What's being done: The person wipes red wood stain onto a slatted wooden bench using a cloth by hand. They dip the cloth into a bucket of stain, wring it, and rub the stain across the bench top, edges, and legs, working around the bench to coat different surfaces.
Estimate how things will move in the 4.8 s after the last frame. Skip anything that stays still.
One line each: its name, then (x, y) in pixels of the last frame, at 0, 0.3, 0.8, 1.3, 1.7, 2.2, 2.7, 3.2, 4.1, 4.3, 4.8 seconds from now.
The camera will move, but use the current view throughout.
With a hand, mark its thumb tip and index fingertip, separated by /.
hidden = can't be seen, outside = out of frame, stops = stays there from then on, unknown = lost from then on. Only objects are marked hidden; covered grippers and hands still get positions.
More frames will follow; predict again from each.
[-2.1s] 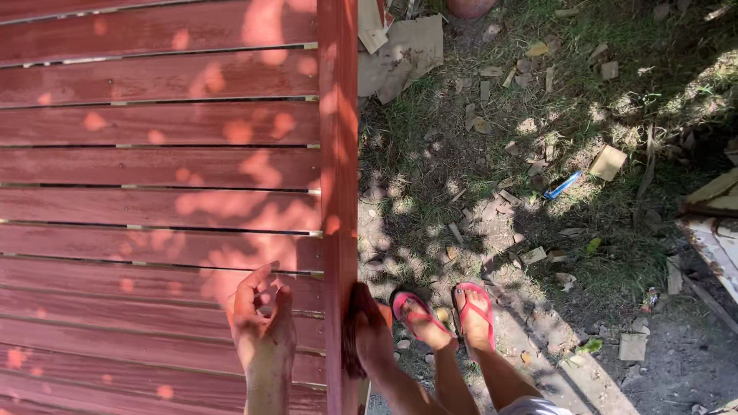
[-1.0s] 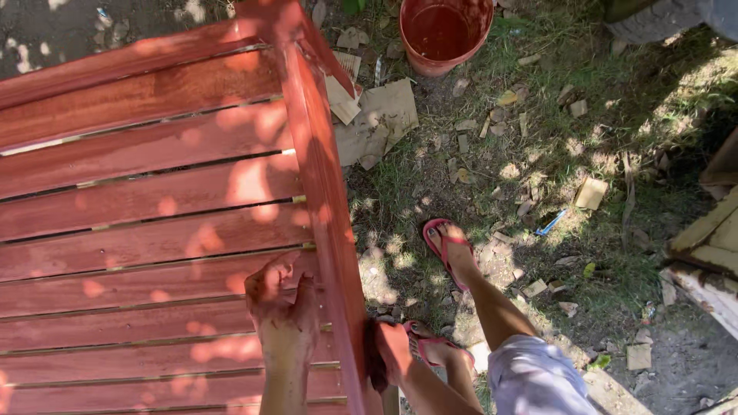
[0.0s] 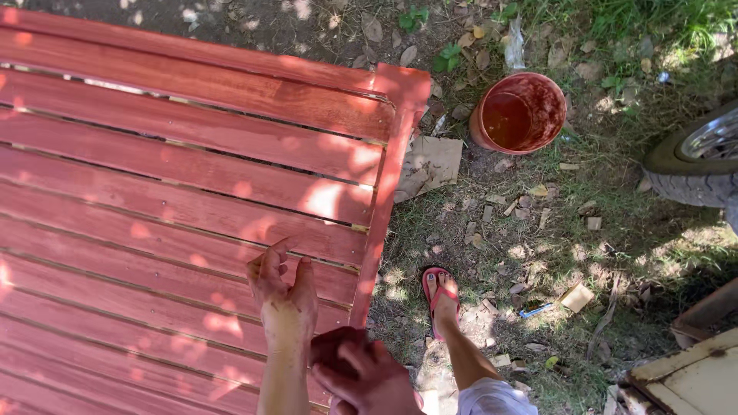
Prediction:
red-stained cloth: (338, 349) (358, 313) (391, 206) (371, 226) (405, 139) (472, 155) (430, 128) (436, 131) (411, 125) (414, 123) (405, 87)
left hand: (306, 259)/(296, 241) (299, 265)/(288, 245) (321, 263)/(310, 245) (335, 238)/(326, 219) (362, 237)/(351, 220) (394, 264)/(387, 247) (448, 238)/(444, 219) (440, 179)/(434, 166) (394, 119)/(382, 99) (397, 113)/(378, 99) (375, 96)/(351, 81)
right hand: (346, 399)/(332, 366) (371, 339)/(354, 319) (392, 244)/(374, 219) (385, 264)/(355, 238) (409, 168)/(400, 134) (483, 140)/(473, 105) (434, 120)/(442, 95) (429, 128)/(429, 111) (405, 108)/(401, 94) (408, 94)/(399, 88) (411, 37)/(392, 30)

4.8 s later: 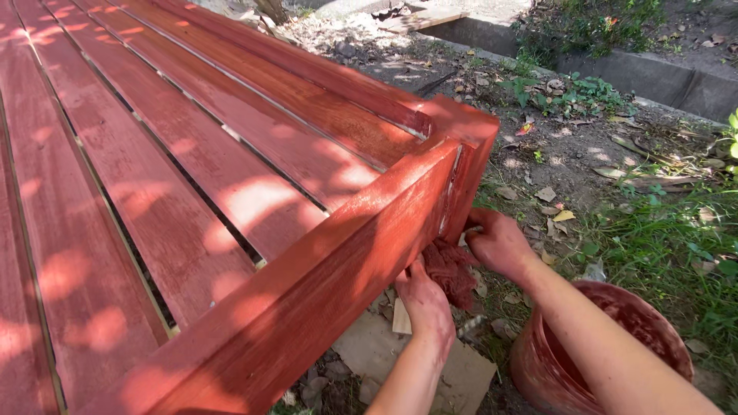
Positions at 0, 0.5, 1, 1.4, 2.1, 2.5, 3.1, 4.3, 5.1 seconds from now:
red-stained cloth: (450, 271) (427, 306) (461, 290) (460, 274) (415, 275) (416, 306) (432, 289) (408, 321) (396, 343)
left hand: (413, 257)/(396, 238) (409, 278)/(405, 274) (424, 269)/(430, 252) (455, 274)/(431, 261) (386, 253)/(382, 247) (414, 285)/(387, 273) (433, 286)/(394, 268) (395, 303)/(391, 301) (401, 317)/(395, 318)
right hand: (474, 237)/(458, 224) (465, 235)/(452, 226) (483, 254)/(467, 242) (471, 247)/(461, 239) (479, 196)/(457, 193) (487, 203)/(466, 194) (507, 221)/(490, 218) (474, 249)/(465, 244) (471, 260)/(463, 256)

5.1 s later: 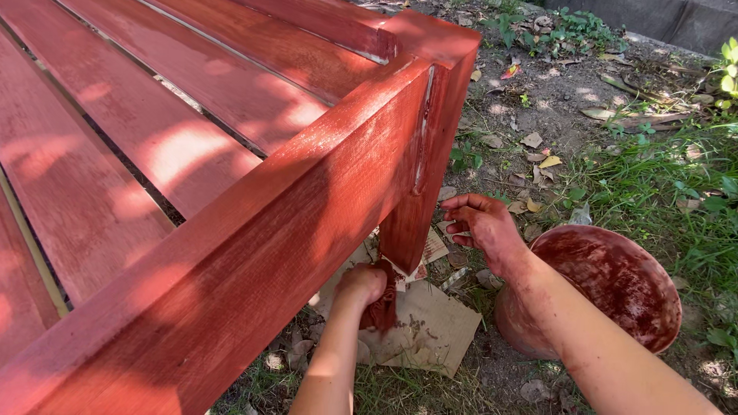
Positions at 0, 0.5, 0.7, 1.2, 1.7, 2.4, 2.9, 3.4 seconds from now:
red-stained cloth: (382, 300) (381, 298) (383, 291) (392, 302) (398, 293) (399, 289) (411, 246) (412, 248)
left hand: (386, 274)/(380, 275) (396, 285)/(383, 266) (404, 294)/(396, 278) (389, 279)/(382, 263) (404, 279)/(398, 278) (383, 250)/(377, 244) (403, 237)/(367, 229) (390, 224)/(377, 211)
right hand: (453, 212)/(445, 208) (461, 208)/(450, 206) (451, 206)/(443, 204) (443, 211)/(437, 207) (442, 209)/(437, 206) (462, 216)/(452, 209) (441, 224)/(434, 217) (463, 208)/(458, 193)

